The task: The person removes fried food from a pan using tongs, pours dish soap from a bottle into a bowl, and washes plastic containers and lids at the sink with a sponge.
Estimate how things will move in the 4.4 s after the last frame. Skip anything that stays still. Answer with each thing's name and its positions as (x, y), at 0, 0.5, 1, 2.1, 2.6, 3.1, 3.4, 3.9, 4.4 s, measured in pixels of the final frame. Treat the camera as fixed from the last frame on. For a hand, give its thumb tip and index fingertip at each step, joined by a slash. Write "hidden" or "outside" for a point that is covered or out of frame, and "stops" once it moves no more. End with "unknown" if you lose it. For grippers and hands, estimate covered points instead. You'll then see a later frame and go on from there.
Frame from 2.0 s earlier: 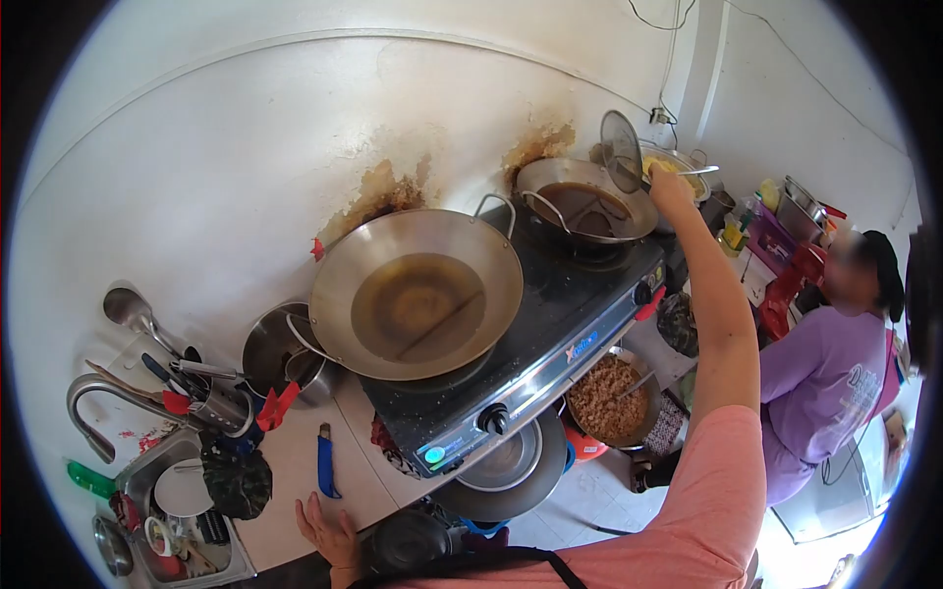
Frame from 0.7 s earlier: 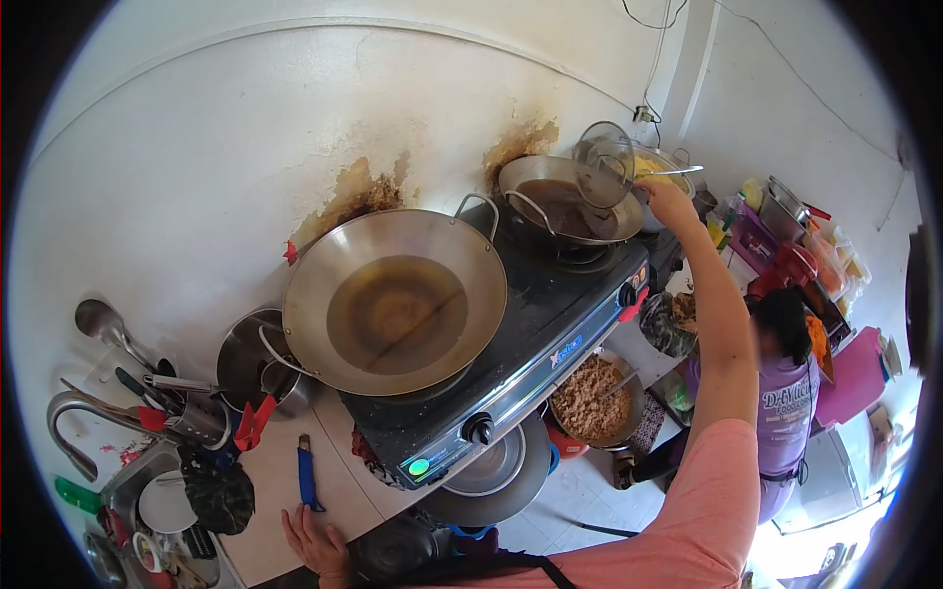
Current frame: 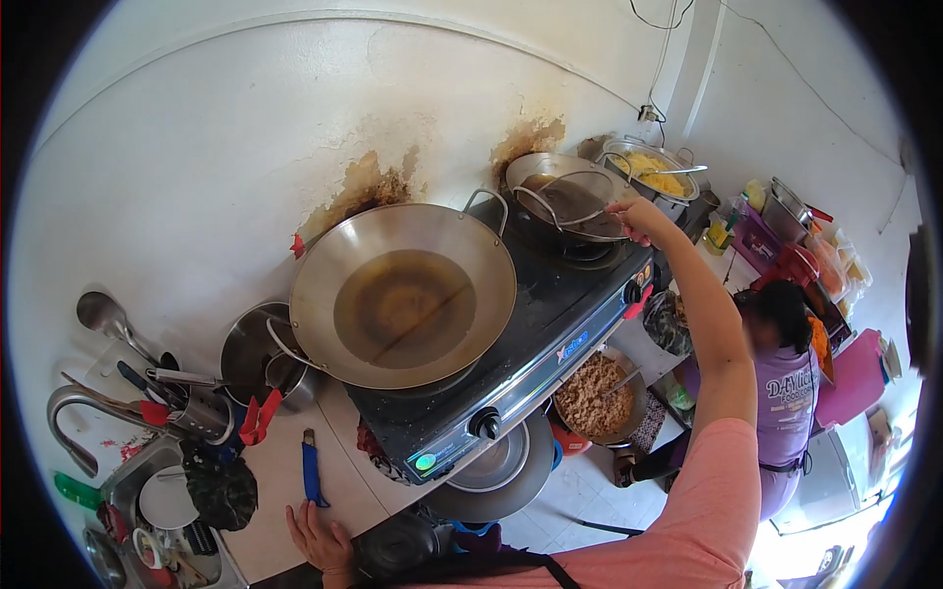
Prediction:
round metal mesh strainer: (575, 199) (572, 167) (624, 182) (594, 165) (621, 199) (559, 192) (562, 172) (631, 178) (573, 187)
right hand: (621, 218)/(607, 209) (620, 199)/(610, 187) (657, 210)/(650, 199) (637, 201)/(629, 186) (658, 222)/(646, 208) (606, 214)/(597, 202) (607, 200)/(600, 188) (659, 202)/(654, 193) (611, 212)/(601, 198)

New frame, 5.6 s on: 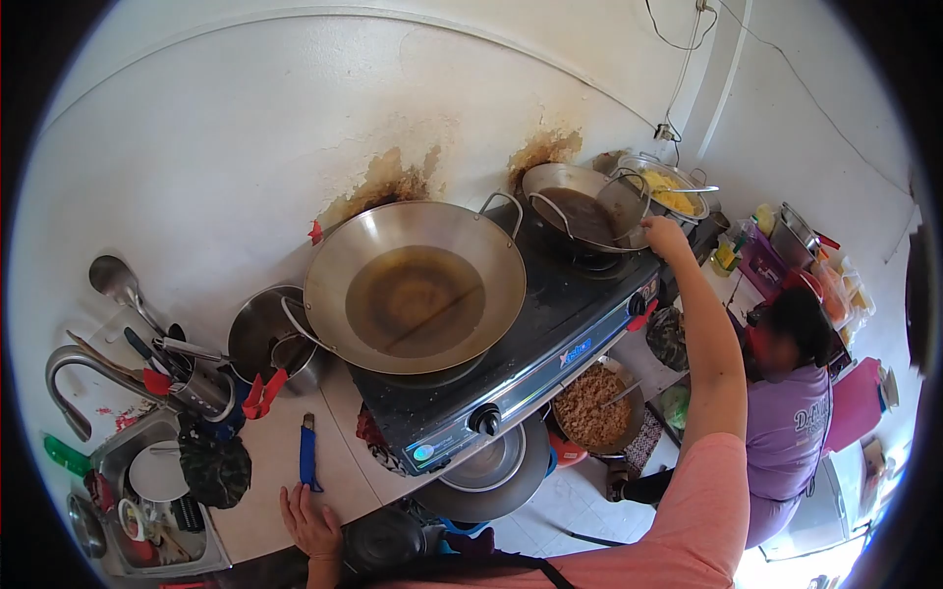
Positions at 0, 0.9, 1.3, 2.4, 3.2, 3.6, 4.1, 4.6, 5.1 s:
round metal mesh strainer: (622, 208) (601, 179) (643, 208) (617, 182) (580, 203) (571, 192) (631, 188) (608, 214) (572, 195)
right hand: (649, 232)/(642, 221) (638, 216)/(632, 201) (675, 237)/(666, 222) (642, 215)/(637, 201) (613, 229)/(606, 218) (609, 222)/(602, 210) (661, 226)/(654, 208) (635, 238)/(625, 228) (605, 217)/(600, 207)

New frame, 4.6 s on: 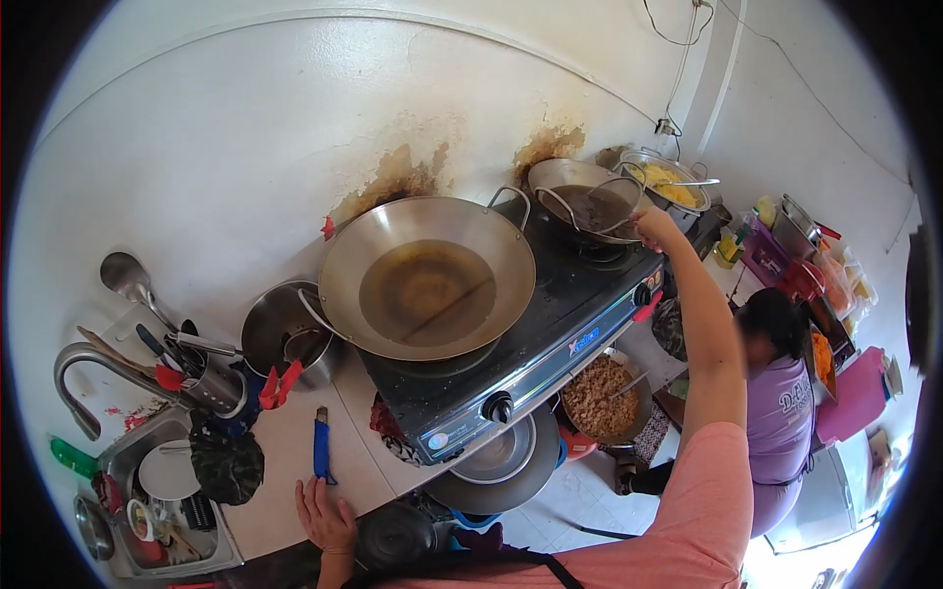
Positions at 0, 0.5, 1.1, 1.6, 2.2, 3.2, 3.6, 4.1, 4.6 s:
round metal mesh strainer: (611, 206) (577, 189) (641, 189) (589, 192) (605, 169) (580, 196) (589, 175) (628, 195) (579, 190)
right hand: (639, 229)/(629, 219) (609, 209)/(604, 200) (662, 214)/(659, 210) (617, 213)/(610, 207) (639, 207)/(633, 189) (613, 219)/(607, 209) (619, 203)/(615, 191) (648, 217)/(647, 213) (608, 213)/(603, 202)

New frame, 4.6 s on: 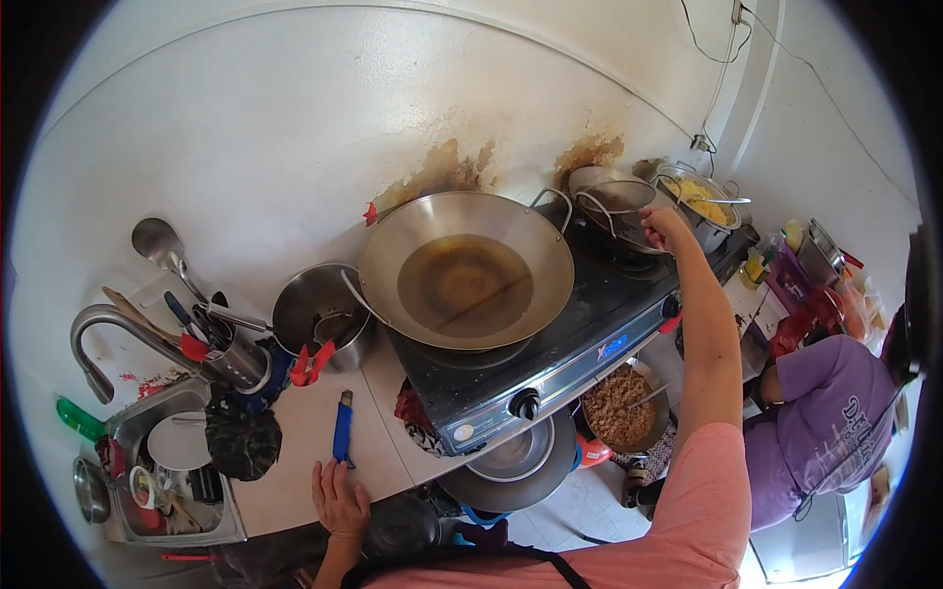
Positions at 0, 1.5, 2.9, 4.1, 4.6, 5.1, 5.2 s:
round metal mesh strainer: (617, 199) (653, 191) (289, 252) (320, 298) stops
left hand: (356, 487)/(340, 466) (358, 492)/(343, 470) (247, 528)/(227, 509) (196, 545)/(180, 528) (169, 570)/(159, 562) (169, 564)/(165, 556) (160, 552)/(157, 546)
right hand: (644, 223)/(639, 212) (666, 233)/(667, 216) (340, 333)/(318, 310) (333, 337)/(344, 314) (216, 485)/(206, 457) (223, 513)/(214, 501) (213, 509)/(206, 497)

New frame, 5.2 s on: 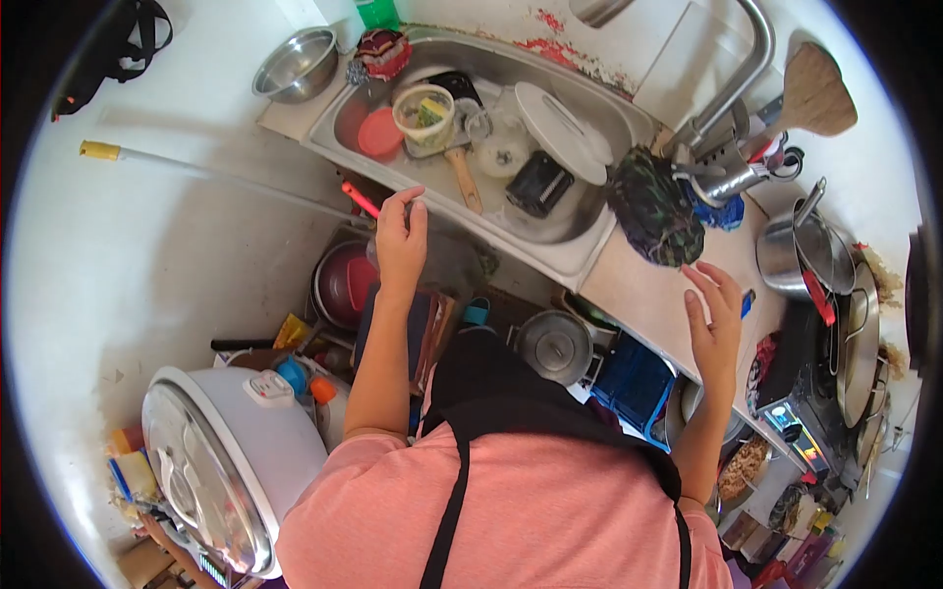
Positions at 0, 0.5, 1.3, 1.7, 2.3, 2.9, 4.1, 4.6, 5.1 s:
clear round plastic container: (424, 118) (423, 115) (572, 68) (578, 72) (547, 46) (558, 49) (561, 45) (558, 47) (541, 39)
yellow and green sponge: (427, 112) (429, 117) (578, 69) (567, 57) (553, 41) (526, 53) (552, 53) (543, 45) (521, 47)
left hand: (419, 205)/(418, 192) (406, 119)/(395, 106) (539, 51)/(552, 34) (567, 51)/(581, 41) (528, 19)/(524, 14) (507, 32)/(537, 35) (515, 24)/(542, 27) (513, 24)/(528, 39) (511, 22)/(503, 42)
right hand: (693, 293)/(691, 271) (676, 163)/(687, 141) (686, 177)/(700, 156) (560, 108)/(565, 77) (534, 43)/(537, 36) (509, 51)/(531, 37) (536, 56)/(543, 48) (520, 50)/(524, 48) (517, 51)/(525, 50)

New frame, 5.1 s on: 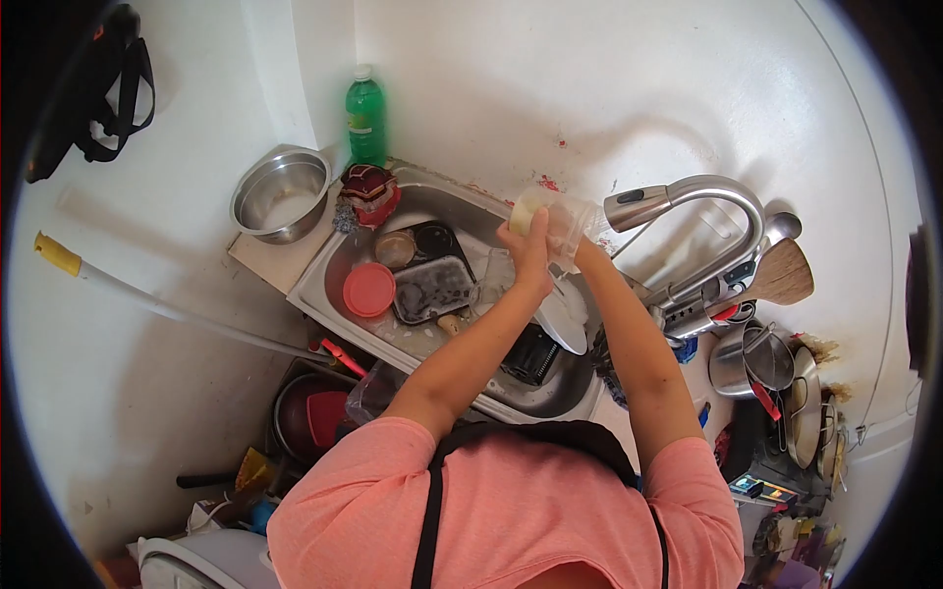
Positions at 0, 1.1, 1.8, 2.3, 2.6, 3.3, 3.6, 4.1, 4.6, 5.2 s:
clear round plastic container: (556, 222) (528, 220) (525, 212) (544, 206) (545, 221) (534, 215) (536, 215) (534, 216) (545, 223) (455, 206)
yellow and green sponge: (525, 218) (545, 213) (541, 225) (535, 226) (551, 212) (572, 226) (583, 285) (632, 290) (662, 341) (577, 283)
left hand: (538, 210)/(516, 219) (515, 201)/(496, 209) (515, 202)/(516, 205) (524, 200)/(522, 200) (532, 213)/(550, 210) (496, 196)/(541, 191) (539, 201)/(497, 206) (530, 199)/(514, 206) (524, 205)/(556, 212) (471, 215)/(421, 200)
right hand: (528, 230)/(530, 224) (559, 200)/(542, 196) (541, 217)/(540, 203) (548, 204)/(538, 205) (559, 192)/(547, 190) (562, 239)/(565, 214) (589, 294)/(585, 275) (633, 305)/(630, 281) (673, 344)/(658, 324) (583, 278)/(570, 255)

